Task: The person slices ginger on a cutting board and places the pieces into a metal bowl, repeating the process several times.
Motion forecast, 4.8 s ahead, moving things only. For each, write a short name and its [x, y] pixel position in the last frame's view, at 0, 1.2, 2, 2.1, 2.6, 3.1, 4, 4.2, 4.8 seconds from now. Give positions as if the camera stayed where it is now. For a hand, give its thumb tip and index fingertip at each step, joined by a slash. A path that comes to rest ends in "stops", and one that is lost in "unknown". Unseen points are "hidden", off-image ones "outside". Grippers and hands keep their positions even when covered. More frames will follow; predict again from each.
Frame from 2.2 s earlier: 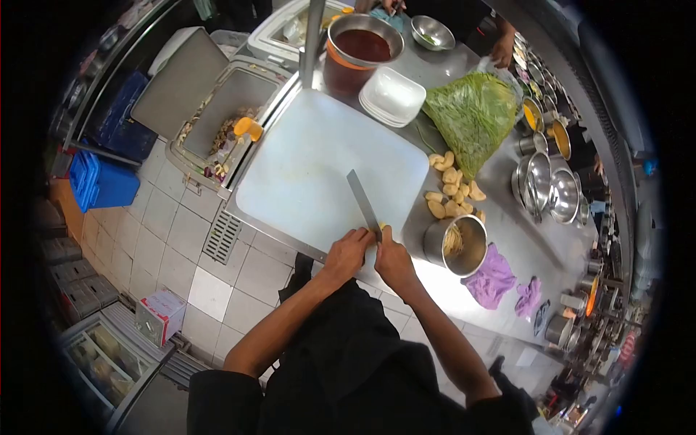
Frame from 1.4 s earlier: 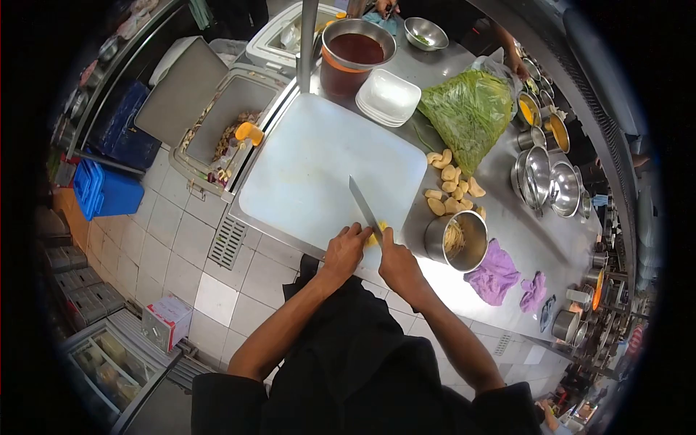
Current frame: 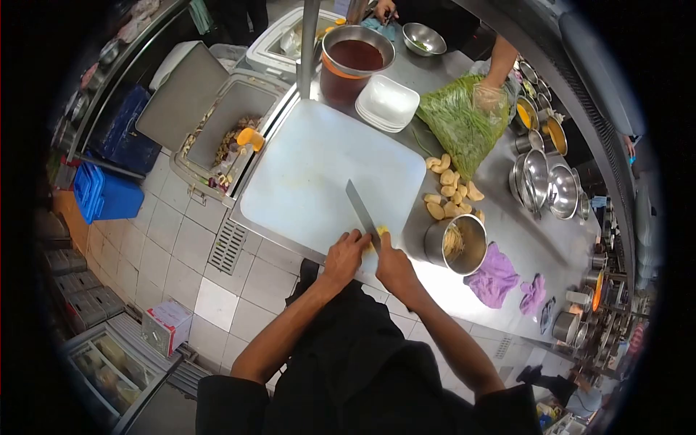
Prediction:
right hand: [380, 253]/[381, 239] [376, 251]/[381, 240] [377, 253]/[378, 237] [378, 256]/[378, 239] [378, 255]/[378, 238] [376, 256]/[378, 240] [368, 249]/[374, 238] [369, 257]/[376, 246] [372, 268]/[374, 252]

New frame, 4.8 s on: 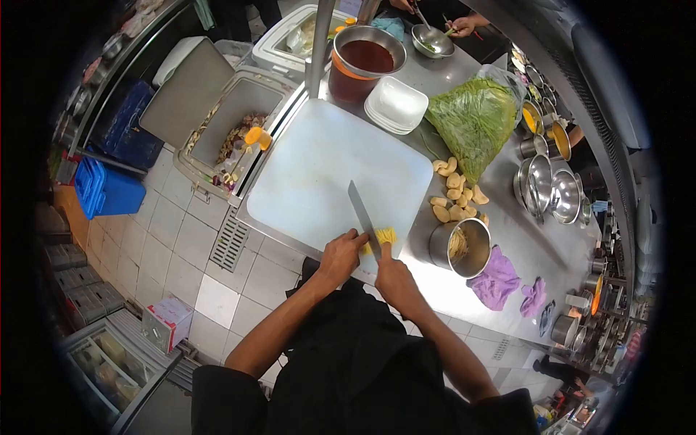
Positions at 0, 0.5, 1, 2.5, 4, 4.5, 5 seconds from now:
steel cleaver: [364, 217] [362, 214] [362, 217] [356, 210] [357, 208] [361, 208] [402, 215]
left hand: [352, 252]/[363, 242] [354, 244]/[363, 238] [351, 247]/[362, 240] [348, 254]/[357, 247] [351, 245]/[355, 243] [349, 244]/[351, 242] [365, 201]/[401, 227]
right hand: [380, 271]/[382, 255] [377, 259]/[378, 242] [375, 260]/[382, 249] [366, 253]/[375, 241] [365, 253]/[372, 241] [370, 247]/[378, 235] [403, 244]/[397, 247]

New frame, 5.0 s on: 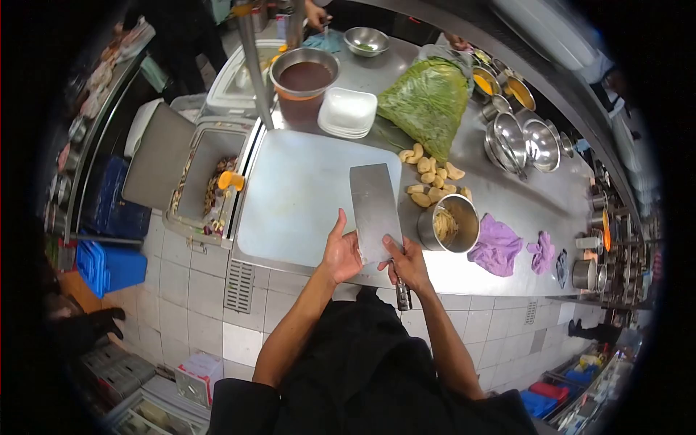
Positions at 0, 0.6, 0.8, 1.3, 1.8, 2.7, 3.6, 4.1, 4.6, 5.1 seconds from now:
steel cleaver: [376, 212] [403, 230] [407, 236] [377, 243] [432, 242] [505, 227] [466, 249] stops
bunch of thin ginger slices: [372, 239] [372, 239] [370, 242] [364, 238] [400, 234] [461, 227] [443, 223] stops
left hand: [338, 209]/[380, 223] [357, 233]/[359, 232] [353, 232]/[356, 229] [373, 235]/[362, 214] [438, 223]/[438, 202] [467, 229]/[468, 216] [457, 170]/[455, 164] [466, 156]/[459, 153] [407, 188]/[397, 186] [448, 182]/[449, 175]
right hand: [385, 238]/[382, 243] [409, 254]/[411, 259] [412, 258]/[412, 264] [377, 268]/[381, 271] [430, 261]/[422, 266] [501, 259]/[499, 262] [492, 272]/[492, 270] [487, 281]/[492, 276] [494, 271]/[499, 266] [490, 273]/[493, 270]

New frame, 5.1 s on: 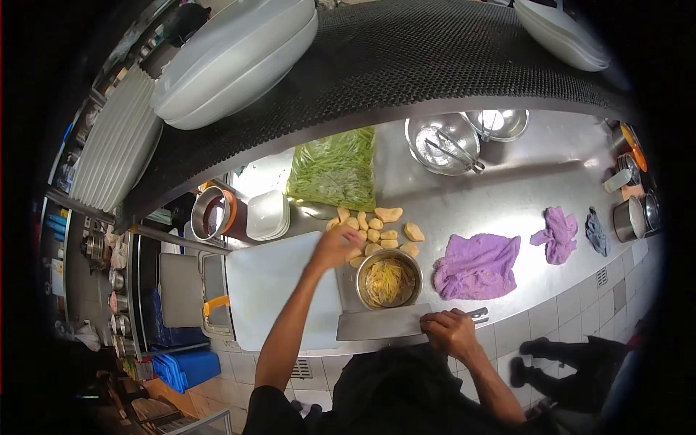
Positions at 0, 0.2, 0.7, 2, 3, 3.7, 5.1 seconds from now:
steel cleaver: [384, 323] [377, 326] [396, 285] [311, 319] [322, 337] [321, 334] [309, 326]
peeled ginger piece: [332, 224] [332, 224] [324, 232] [307, 333] [308, 327] stops
left hand: [359, 245]/[360, 236] [326, 223]/[322, 217] [334, 239]/[326, 229] [306, 333]/[305, 330] stops
right hand: [430, 330]/[428, 329] [429, 336]/[424, 330] [411, 330]/[416, 330] [332, 348]/[334, 341] [350, 376]/[346, 360] [348, 371]/[346, 358] [336, 359]/[333, 352]

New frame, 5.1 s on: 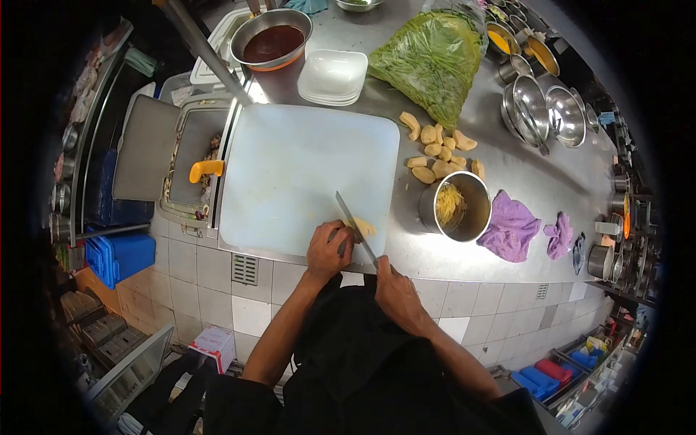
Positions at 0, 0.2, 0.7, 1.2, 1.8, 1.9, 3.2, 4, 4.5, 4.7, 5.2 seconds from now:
steel cleaver: [357, 228] [363, 241] [352, 224] [359, 236] [360, 237] [359, 237] [350, 227] [342, 228] stops
right hand: [384, 280]/[383, 270] [392, 298]/[391, 283] [379, 271]/[378, 261] [388, 290]/[387, 278] [389, 295]/[388, 282] [388, 295]/[387, 282] [377, 279]/[376, 267] [359, 273]/[367, 265] [356, 242]/[358, 236] [362, 235]/[365, 227] [357, 229]/[366, 220]

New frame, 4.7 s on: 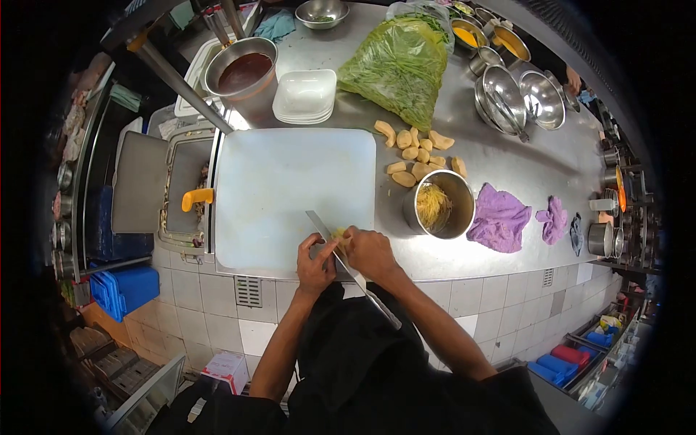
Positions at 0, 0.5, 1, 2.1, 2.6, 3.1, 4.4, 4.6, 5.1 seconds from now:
steel cleaver: [327, 239] [329, 238] [332, 238] [345, 251] [340, 247] [334, 238] [339, 242] [341, 248] [336, 243]
right hand: [348, 244]/[351, 236] [343, 239]/[351, 230] [358, 284]/[361, 270] [376, 304]/[375, 287] [372, 299]/[370, 284] [363, 289]/[362, 275] [370, 294]/[369, 281] [367, 297]/[372, 291] [368, 296]/[366, 284]

